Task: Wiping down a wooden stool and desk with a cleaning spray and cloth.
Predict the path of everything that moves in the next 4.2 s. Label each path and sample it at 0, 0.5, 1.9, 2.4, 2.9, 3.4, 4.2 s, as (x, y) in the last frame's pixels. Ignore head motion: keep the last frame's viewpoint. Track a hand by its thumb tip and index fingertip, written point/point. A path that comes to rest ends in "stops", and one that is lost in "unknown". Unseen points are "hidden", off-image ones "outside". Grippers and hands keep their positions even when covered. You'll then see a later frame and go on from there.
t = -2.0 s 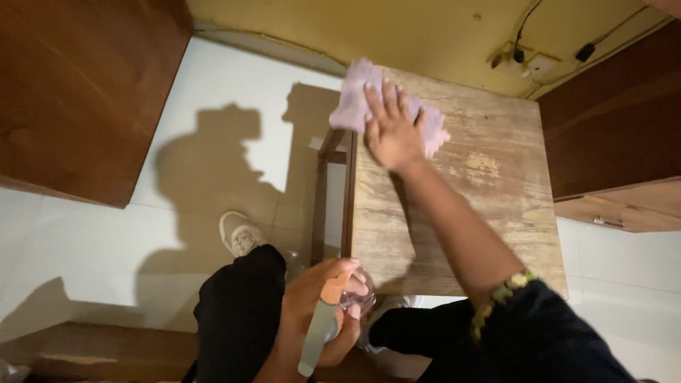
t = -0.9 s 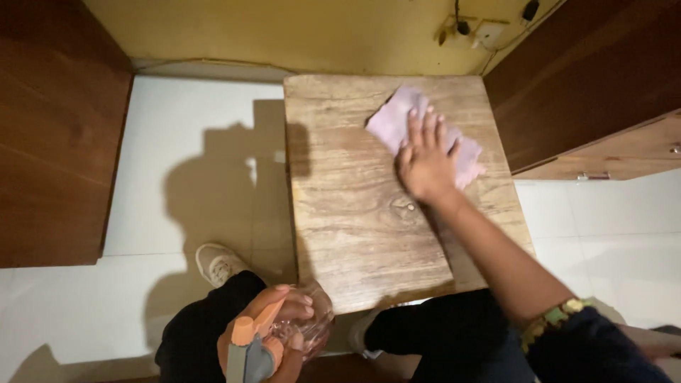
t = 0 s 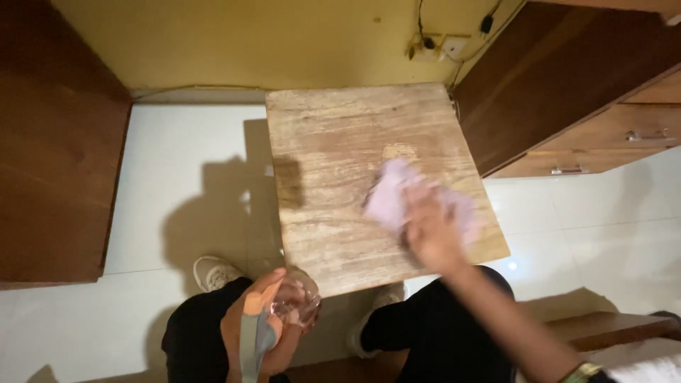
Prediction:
pink cleaning cloth: (419, 202) (463, 220) (377, 209) (365, 258) (403, 226) stops
clear spray bottle with grey and orange trigger: (276, 312) (303, 345) (277, 337) (284, 330) (284, 329) (287, 330) (296, 339)
left hand: (294, 316)/(278, 275) (324, 333)/(309, 292) (294, 332)/(274, 285) (299, 327)/(283, 280) (299, 320)/(282, 277) (302, 318)/(285, 278) (315, 320)/(298, 289)
right hand: (406, 214)/(406, 182) (437, 217)/(440, 189) (353, 216)/(348, 185) (341, 260)/(331, 225) (488, 205)/(511, 196) (478, 233)/(498, 224) (448, 239)/(471, 215)

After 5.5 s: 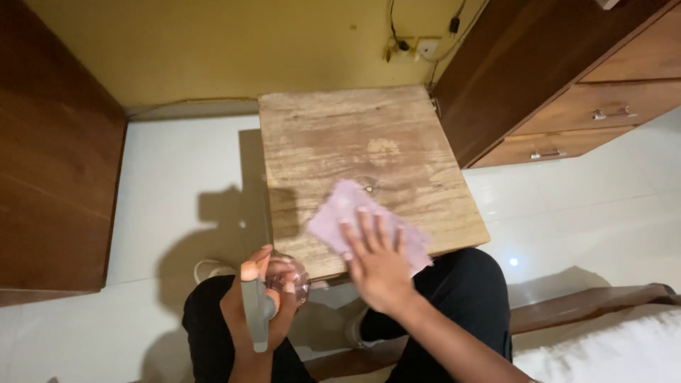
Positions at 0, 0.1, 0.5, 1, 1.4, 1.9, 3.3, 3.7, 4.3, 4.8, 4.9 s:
pink cleaning cloth: (365, 227) (326, 221) (410, 175) (337, 216) (388, 171) (381, 213) (396, 108) (425, 181) (389, 182) (356, 240) (334, 237)
clear spray bottle with grey and orange trigger: (271, 293) (275, 292) (272, 297) (278, 303) (283, 304) (282, 303) (284, 309) (286, 298) (289, 305) (298, 304) (295, 302)
left hand: (290, 284)/(268, 250) (293, 287)/(273, 251) (290, 295)/(271, 258) (298, 295)/(278, 261) (301, 293)/(280, 260) (301, 295)/(281, 259) (298, 323)/(288, 296) (301, 301)/(287, 268) (307, 296)/(290, 262) (317, 294)/(300, 258) (315, 296)/(296, 258)
right hand: (344, 252)/(344, 218) (311, 248)/(304, 215) (388, 186)/(390, 162) (320, 240)/(316, 209) (362, 183)/(361, 158) (356, 229)/(353, 199) (375, 116)/(378, 97) (402, 199)/(406, 174) (364, 202)/(361, 175) (334, 262)/(325, 228) (316, 262)/(300, 231)

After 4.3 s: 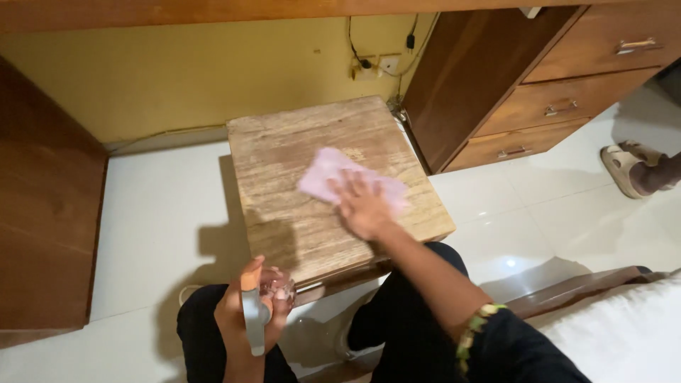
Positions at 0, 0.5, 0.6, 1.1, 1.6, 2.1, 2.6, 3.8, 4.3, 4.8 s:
pink cleaning cloth: (351, 182) (322, 234) (301, 233) (411, 208) (309, 254) (326, 253) (303, 254) (337, 253) (341, 243) (345, 233)
clear spray bottle with grey and orange trigger: (264, 302) (272, 300) (268, 298) (257, 304) (250, 300) (244, 307) (218, 315) (213, 326) (239, 306) (229, 315)
left hand: (281, 293)/(262, 261) (290, 290)/(270, 257) (288, 292)/(266, 257) (277, 294)/(254, 260) (264, 293)/(241, 265) (261, 299)/(234, 267) (230, 302)/(196, 279) (231, 301)/(188, 289) (249, 294)/(211, 270) (247, 297)/(225, 274)
right hand: (333, 205)/(329, 181) (308, 263)/(298, 232) (291, 264)/(274, 237) (393, 225)/(395, 200) (295, 287)/(279, 252) (326, 287)/(302, 260) (299, 287)/(278, 266) (327, 294)/(318, 260) (330, 270)/(318, 238) (333, 256)/(325, 227)

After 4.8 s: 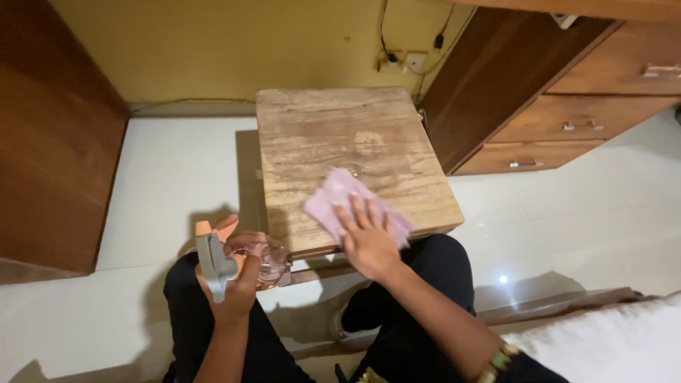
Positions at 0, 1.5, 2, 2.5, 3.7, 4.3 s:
pink cleaning cloth: (355, 210) (377, 112) (360, 196) (394, 167) (298, 202) (316, 184)
clear spray bottle with grey and orange trigger: (238, 263) (239, 247) (244, 256) (259, 262) (245, 261) (239, 254)
left hand: (257, 250)/(240, 224) (260, 253)/(238, 216) (265, 255)/(247, 220) (274, 260)/(262, 226) (259, 262)/(248, 226) (257, 252)/(241, 218)
right hand: (341, 229)/(337, 202) (358, 113)/(364, 97) (347, 214)/(344, 189) (375, 178)/(377, 158) (289, 227)/(280, 199) (297, 195)/(302, 170)

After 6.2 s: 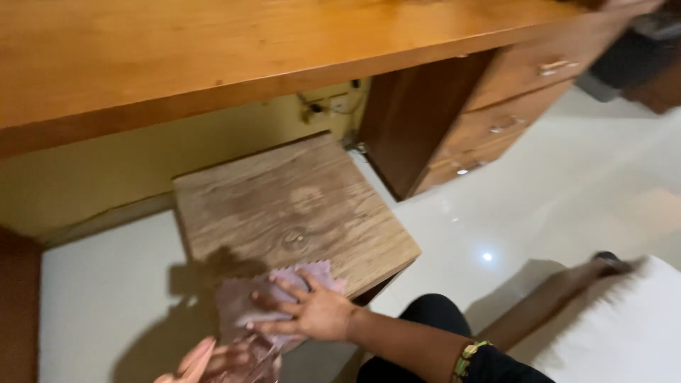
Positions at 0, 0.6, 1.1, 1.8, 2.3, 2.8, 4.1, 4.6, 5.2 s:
pink cleaning cloth: (275, 302) (262, 218) (326, 194) (461, 143) (493, 147) (467, 119) (384, 87) (309, 13) (286, 22)
clear spray bottle with grey and orange trigger: (236, 365) (295, 329) (316, 285) (435, 29) (438, 75) (313, 98) (226, 67) (227, 160) (230, 212)
left hand: (171, 372)/(211, 344) (265, 336)/(270, 323) (276, 299)/(284, 289) (460, 54)/outside (466, 80)/(451, 0) (344, 108)/(341, 34) (259, 72)/(244, 35) (238, 151)/(236, 138) (229, 191)/(254, 205)
right hand: (285, 332)/(255, 322) (274, 241)/(245, 225) (305, 254)/(278, 251) (495, 143)/(475, 150) (536, 141)/(514, 141) (517, 107)/(458, 90) (375, 97)/(365, 94) (293, 41)/(293, 20) (271, 41)/(269, 18)

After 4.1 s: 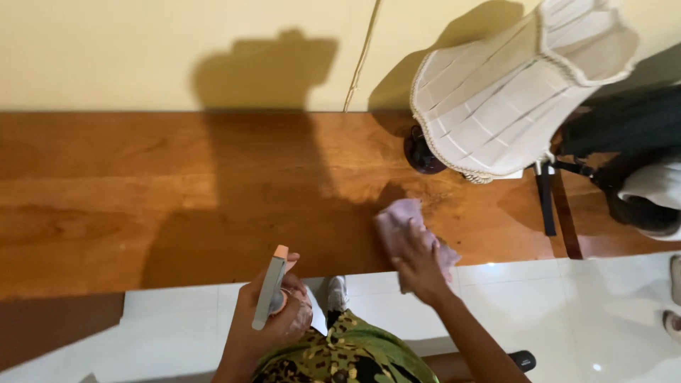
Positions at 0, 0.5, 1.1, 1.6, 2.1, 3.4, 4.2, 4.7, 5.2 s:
pink cleaning cloth: (413, 239) (375, 132) (355, 115) (360, 159) (244, 155) (210, 165) (167, 163) (167, 294) (261, 232)
clear spray bottle with grey and orange trigger: (280, 297) (267, 313) (261, 322) (211, 273) (172, 263) (125, 335) (127, 328) (97, 343) (111, 376)
left hand: (301, 305)/(300, 259) (276, 307)/(279, 281) (264, 299)/(280, 315) (229, 275)/(227, 239) (189, 265)/(171, 238) (144, 328)/(97, 311) (145, 323)/(98, 301) (111, 339)/(56, 317) (134, 371)/(82, 360)
right hand: (400, 252)/(397, 232) (353, 155)/(359, 134) (337, 130)/(342, 106) (339, 169)/(354, 142) (235, 176)/(232, 147) (199, 191)/(198, 157) (159, 186)/(149, 159) (190, 267)/(180, 257) (237, 269)/(224, 245)

